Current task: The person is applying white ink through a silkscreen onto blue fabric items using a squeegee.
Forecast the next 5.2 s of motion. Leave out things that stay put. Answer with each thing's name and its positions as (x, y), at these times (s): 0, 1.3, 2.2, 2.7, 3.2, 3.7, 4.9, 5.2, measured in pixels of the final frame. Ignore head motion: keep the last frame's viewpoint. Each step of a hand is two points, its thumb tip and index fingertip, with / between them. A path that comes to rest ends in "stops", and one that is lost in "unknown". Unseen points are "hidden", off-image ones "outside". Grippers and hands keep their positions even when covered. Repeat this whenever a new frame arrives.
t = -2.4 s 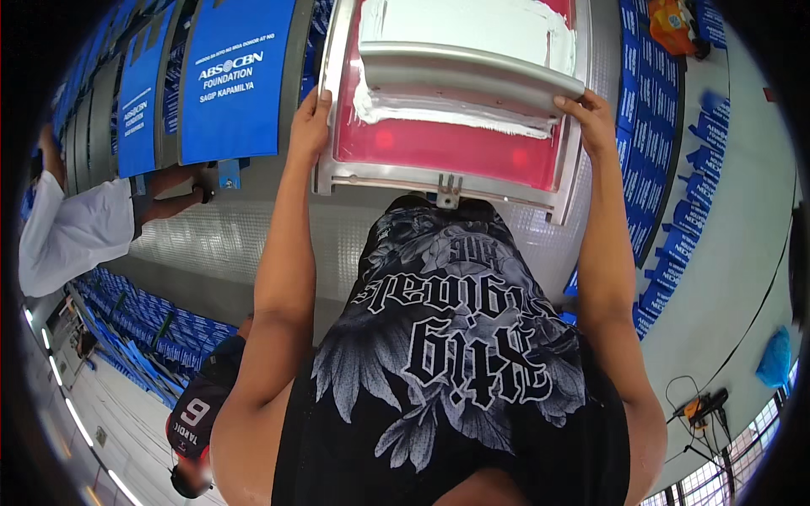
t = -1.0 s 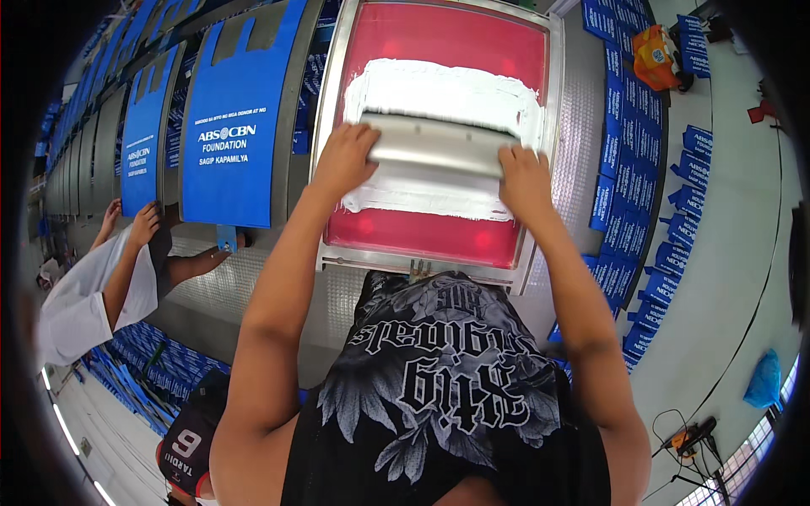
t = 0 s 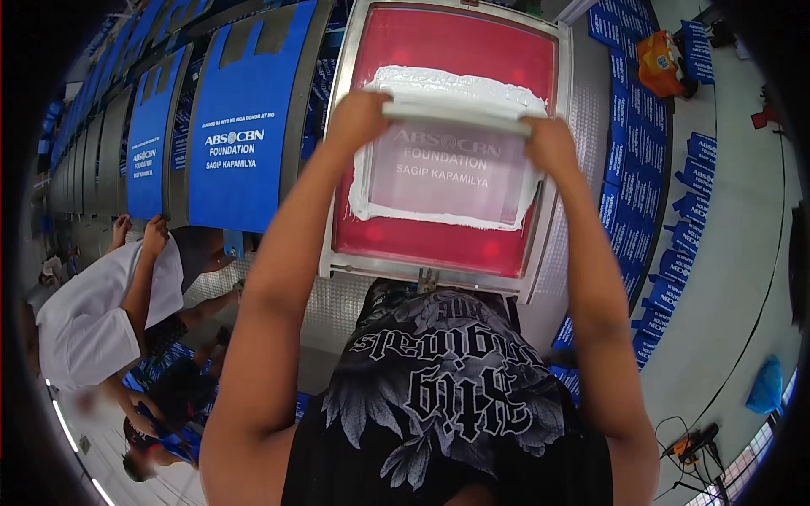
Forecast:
aluminium silkscreen frame with red mesh: (448, 139) (441, 142) (448, 139) (505, 172) (655, 214) (690, 101) outside outside
metal-handled squeegee: (456, 118) (440, 67) (449, 191) (496, 211) (650, 241) (688, 131) outside outside
left hand: (390, 119)/(388, 101) (433, 292)/(429, 305) (417, 265)/(399, 267) (355, 218)/(348, 206) (609, 206)/(591, 183) (635, 76)/(621, 66) outside outside
right hand: (533, 139)/(521, 122) (513, 82)/(500, 62) (522, 219)/(522, 199) (574, 237)/(573, 220) (680, 287)/(681, 274) (722, 176)/(721, 167) outside outside

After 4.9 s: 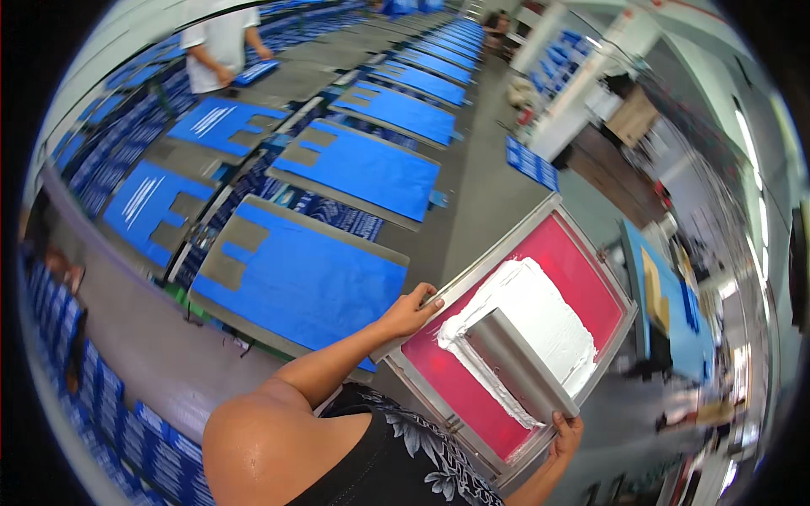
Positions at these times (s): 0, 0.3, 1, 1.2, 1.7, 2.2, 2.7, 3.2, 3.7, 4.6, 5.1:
aluminium silkscreen frame with red mesh: (519, 335) (449, 253) (313, 289) (312, 288) (318, 296) (310, 291) (310, 291) (310, 291) (310, 291) (310, 291) (309, 306)
metal-handled squeegee: (520, 366) (468, 279) (338, 291) (335, 290) (328, 295) (355, 302) (291, 279) (348, 303) (363, 306) (273, 275) (255, 282)
left hand: (441, 302)/(433, 292) (377, 294)/(365, 289) (321, 395)/(317, 399) (323, 391)/(319, 396) (314, 391)/(312, 399) (329, 375)/(308, 387) (285, 327)/(270, 318) (342, 354)/(328, 345) (355, 357)/(344, 348) (264, 317)/(246, 317) (419, 326)/(432, 334)
right hand: (554, 412)/(563, 401) (527, 287)/(525, 274) (367, 243)/(357, 240) (362, 241)/(352, 239) (357, 243)/(348, 241) (378, 245)/(366, 243) (320, 233)/(308, 237) (373, 254)/(359, 259) (384, 258)/(371, 263) (298, 226)/(284, 233) (277, 236)/(260, 243)

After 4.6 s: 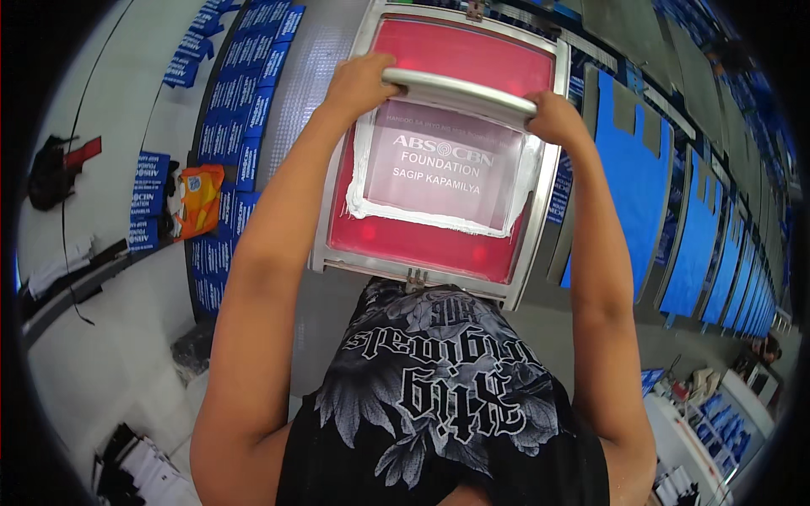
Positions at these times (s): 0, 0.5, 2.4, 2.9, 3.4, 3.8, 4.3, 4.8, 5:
aluminium silkscreen frame with red mesh: (445, 147) (444, 149) (597, 203) (594, 201) (598, 199) (606, 204) stops
metal-handled squeegee: (458, 96) (448, 77) (609, 237) (605, 227) (602, 240) (627, 223) (601, 284) (604, 281) (614, 208)
left hand: (397, 95)/(392, 74) (424, 289)/(417, 304) (533, 241)/(520, 225) (534, 227)/(514, 212) (537, 233)/(519, 210) (591, 208)/(598, 197) (561, 284)/(575, 268) (562, 273)/(575, 261) (578, 200)/(582, 189)
right hand: (536, 120)/(523, 103) (515, 93)/(502, 74) (654, 263)/(656, 246) (649, 253)/(651, 236) (648, 262)/(649, 244) (657, 244)/(654, 231) (633, 300)/(631, 285) (636, 295)/(631, 283) (646, 231)/(641, 215)

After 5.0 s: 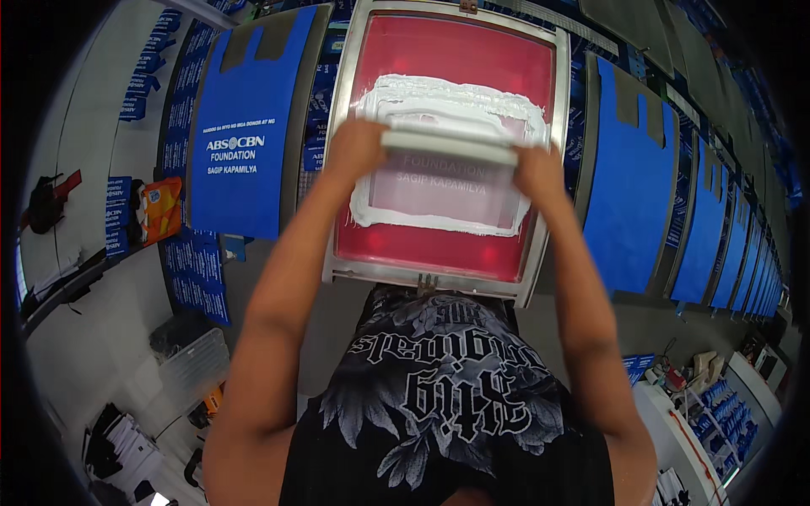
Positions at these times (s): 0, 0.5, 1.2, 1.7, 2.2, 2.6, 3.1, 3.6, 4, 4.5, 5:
aluminium silkscreen frame with red mesh: (447, 147) (447, 147) (437, 148) (447, 139) (442, 153) (451, 152) (597, 194) (597, 195) (598, 189) (606, 194) (606, 194)
metal-handled squeegee: (449, 147) (445, 200) (438, 82) (419, 221) (444, 190) (458, 167) (603, 224) (602, 207) (602, 220) (625, 181) (602, 246)
left hand: (380, 149)/(386, 135) (376, 204)/(383, 188) (432, 304)/(421, 313) (440, 291)/(437, 310) (426, 275)/(411, 288) (323, 195)/(324, 189) (511, 224)/(499, 210) (516, 211)/(500, 201) (518, 219)/(495, 202) (589, 172)/(596, 160) (553, 247)/(561, 236)
right hand: (523, 168)/(512, 149) (516, 219)/(505, 201) (522, 97)/(504, 77) (491, 239)/(474, 222) (524, 215)/(524, 198) (535, 191)/(534, 179) (651, 251)/(650, 240) (652, 231)/(648, 218) (649, 239)/(647, 225) (656, 205)/(655, 192) (639, 259)/(637, 247)

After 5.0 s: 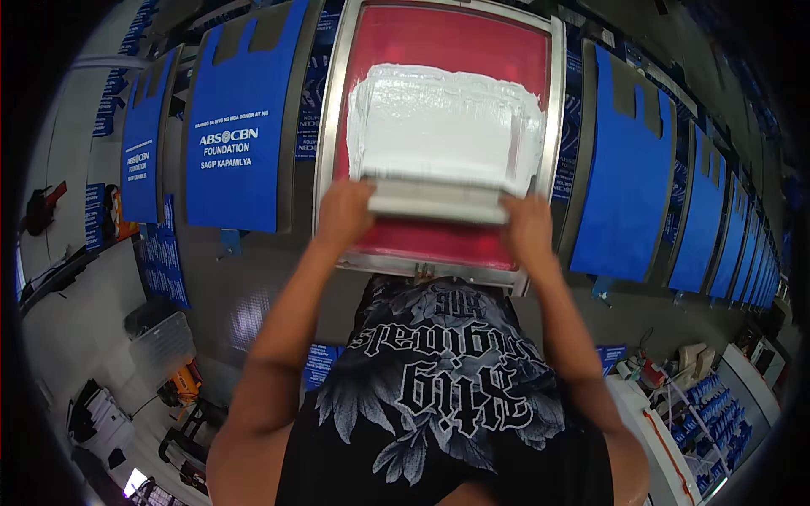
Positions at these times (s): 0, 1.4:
metal-handled squeegee: (438, 201) (453, 87)
left hand: (364, 206)/(369, 193) (391, 90)/(383, 68)
right hand: (516, 220)/(507, 203) (532, 106)/(516, 87)

